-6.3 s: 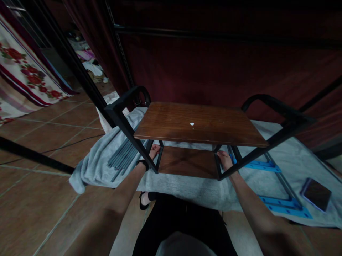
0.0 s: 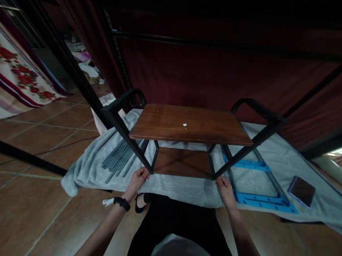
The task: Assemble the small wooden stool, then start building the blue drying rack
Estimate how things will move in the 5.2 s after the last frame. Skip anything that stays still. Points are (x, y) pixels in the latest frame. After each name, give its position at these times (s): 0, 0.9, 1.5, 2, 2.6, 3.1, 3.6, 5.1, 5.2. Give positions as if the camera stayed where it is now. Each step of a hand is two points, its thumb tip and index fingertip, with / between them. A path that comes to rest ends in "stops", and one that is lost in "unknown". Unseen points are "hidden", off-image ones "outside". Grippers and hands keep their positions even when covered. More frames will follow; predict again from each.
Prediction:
left hand: (151, 171)/(148, 174) (149, 174)/(150, 176) (148, 177)/(149, 178) (147, 177)/(149, 178) (146, 177)/(150, 177) (145, 176)/(150, 175) (148, 172)/(150, 173) stops

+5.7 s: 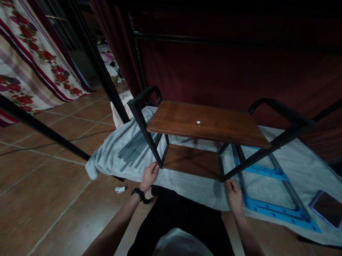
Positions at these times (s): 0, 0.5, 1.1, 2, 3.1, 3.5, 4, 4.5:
left hand: (159, 166)/(160, 167) (159, 167)/(160, 168) (159, 169)/(160, 171) (159, 170)/(160, 171) (159, 169)/(160, 172) (159, 169)/(160, 171) (159, 168)/(160, 170) (157, 159)/(159, 160)

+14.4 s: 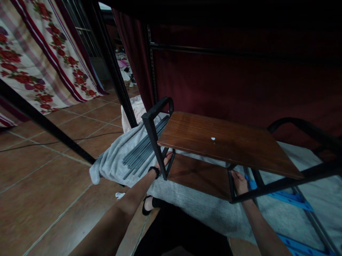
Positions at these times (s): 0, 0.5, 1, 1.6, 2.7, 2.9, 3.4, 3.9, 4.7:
right hand: (232, 173)/(231, 172) (232, 173)/(230, 173) (237, 183)/(235, 180) (237, 202)/(233, 200) (239, 202)/(234, 197) (239, 202)/(234, 198) (241, 204)/(235, 203) (240, 205)/(236, 203) (238, 203)/(236, 205)

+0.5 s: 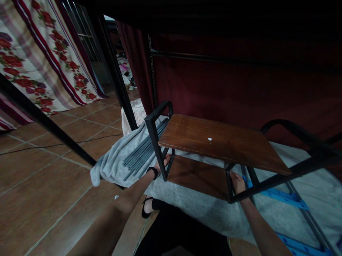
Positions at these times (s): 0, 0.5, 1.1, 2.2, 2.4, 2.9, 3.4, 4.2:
right hand: (230, 174)/(228, 174) (235, 183)/(233, 181) (235, 201)/(232, 200) (237, 202)/(232, 197) (237, 202)/(233, 198) (239, 203)/(234, 204) (238, 204)/(234, 203) (236, 202)/(234, 205)

